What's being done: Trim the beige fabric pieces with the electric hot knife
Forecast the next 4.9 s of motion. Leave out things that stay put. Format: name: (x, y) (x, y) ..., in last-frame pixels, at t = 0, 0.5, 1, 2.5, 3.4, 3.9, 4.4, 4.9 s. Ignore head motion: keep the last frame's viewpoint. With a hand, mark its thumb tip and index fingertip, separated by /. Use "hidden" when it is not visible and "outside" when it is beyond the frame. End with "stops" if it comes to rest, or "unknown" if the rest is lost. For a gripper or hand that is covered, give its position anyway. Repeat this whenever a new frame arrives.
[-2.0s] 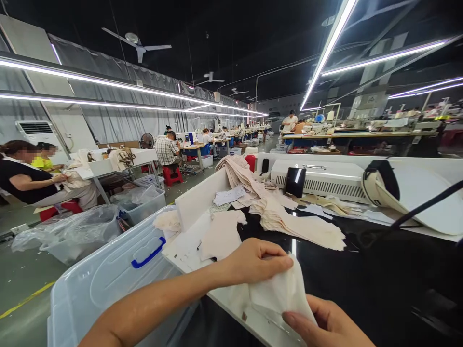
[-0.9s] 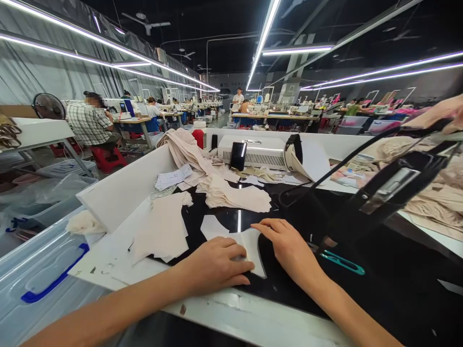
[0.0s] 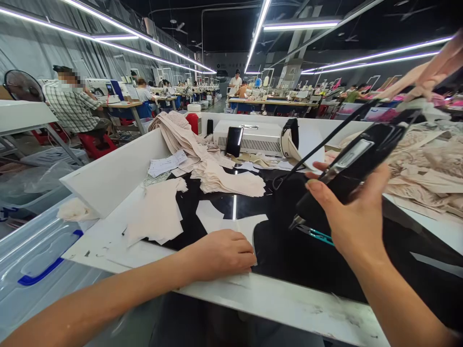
black electric hot knife: (347, 169) (331, 199) (309, 205) (295, 205) (304, 202) (295, 203) (295, 204) (308, 206)
left hand: (254, 267)/(246, 265) (253, 260)/(249, 265) (253, 260)/(250, 265) (249, 263)/(254, 264) (248, 265)/(251, 265) (248, 264)/(251, 265) (247, 264)/(252, 266) (241, 276)/(247, 272)
right hand: (299, 180)/(348, 153) (298, 197)/(324, 184) (290, 206)/(318, 188) (287, 208)/(317, 192) (293, 202)/(324, 187) (286, 202)/(315, 188) (284, 202)/(314, 188) (289, 209)/(316, 192)

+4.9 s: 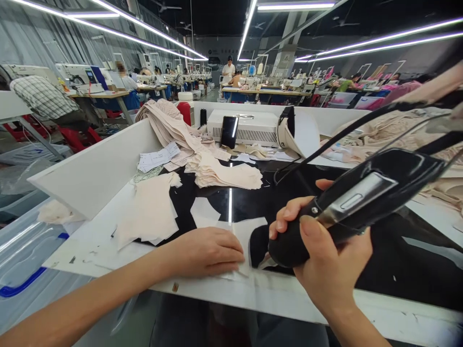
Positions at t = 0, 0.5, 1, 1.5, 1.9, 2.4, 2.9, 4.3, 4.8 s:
thin beige fabric piece: (228, 227) (212, 220) stops
black electric hot knife: (347, 207) (359, 174) (355, 177) (359, 180) (356, 185) (364, 187) (353, 176) (346, 186) (353, 189)
left hand: (241, 270)/(247, 266) (259, 248)/(260, 245) (261, 248)/(260, 242) (260, 248)/(259, 243) (259, 247)/(259, 243) (249, 246)/(247, 247) (248, 245)/(249, 248) (249, 246)/(249, 247) (241, 245)/(248, 239)
right hand: (295, 203)/(320, 183) (315, 171)/(335, 180) (311, 175)/(328, 185) (314, 178)/(332, 184) (306, 184)/(327, 187) (311, 187)/(334, 189) (306, 177)/(325, 179) (302, 186)/(319, 184) (306, 187)/(324, 187)

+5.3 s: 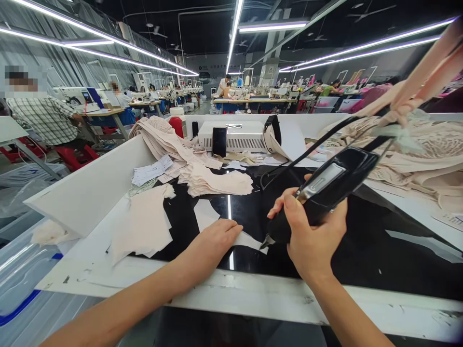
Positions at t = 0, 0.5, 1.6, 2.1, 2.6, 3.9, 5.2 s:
thin beige fabric piece: (213, 219) (212, 219) (218, 227) stops
black electric hot knife: (320, 191) (321, 197) (300, 181) (300, 179) (297, 180) (296, 182) (283, 176)
left hand: (223, 236)/(241, 233) (223, 237)/(235, 244) (254, 286)/(249, 248) (253, 284)/(249, 247) (252, 284)/(249, 248) (251, 283)/(248, 248) (253, 287)/(251, 251)
right hand: (278, 190)/(302, 192) (275, 199)/(302, 199) (265, 179)/(287, 184) (264, 179)/(286, 183) (262, 181)/(283, 184) (263, 182)/(282, 187) (253, 177)/(272, 180)

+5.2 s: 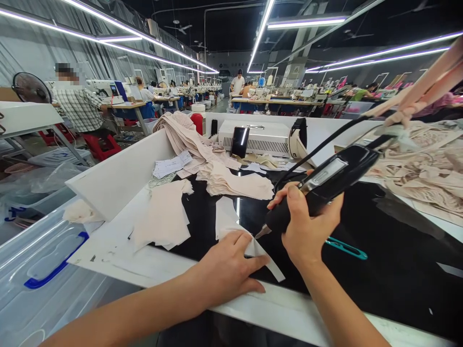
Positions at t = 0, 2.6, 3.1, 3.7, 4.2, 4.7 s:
thin beige fabric piece: (233, 227) (229, 237) stops
black electric hot knife: (322, 184) (357, 213) (372, 211) (369, 211) (368, 212) (368, 203)
left hand: (267, 296)/(267, 258) (266, 271)/(263, 268) (260, 272)/(262, 266) (261, 277)/(262, 266) (258, 277)/(260, 265) (253, 275)/(260, 265)
right hand: (285, 181)/(304, 187) (314, 211)/(340, 202) (316, 210)/(337, 197) (314, 212)/(335, 199) (310, 211)/(332, 197) (310, 200)/(335, 195)

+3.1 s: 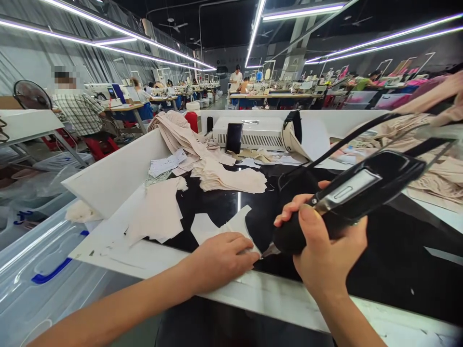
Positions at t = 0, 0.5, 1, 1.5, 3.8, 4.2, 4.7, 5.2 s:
thin beige fabric piece: (224, 229) (224, 229) (223, 229) (222, 229) (236, 236) (237, 239) (239, 238) (238, 245)
black electric hot knife: (346, 198) (342, 197) (341, 198) (341, 189) hidden (322, 186) (308, 183) (310, 186)
left hand: (252, 262)/(255, 257) (252, 267)/(254, 257) (250, 267)/(252, 256) (246, 265)/(252, 256) (246, 264)/(244, 253) (241, 264)/(243, 254) (242, 264)/(245, 253) (250, 284)/(248, 258)
right hand: (294, 199)/(319, 186) (291, 200)/(316, 188) (287, 200)/(313, 186) (288, 190)/(315, 184) unknown

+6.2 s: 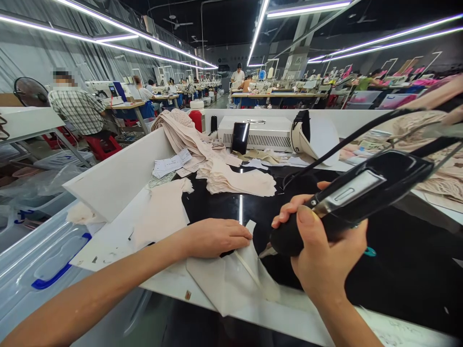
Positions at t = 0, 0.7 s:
left hand: (233, 242)/(250, 249) (229, 248)/(253, 259)

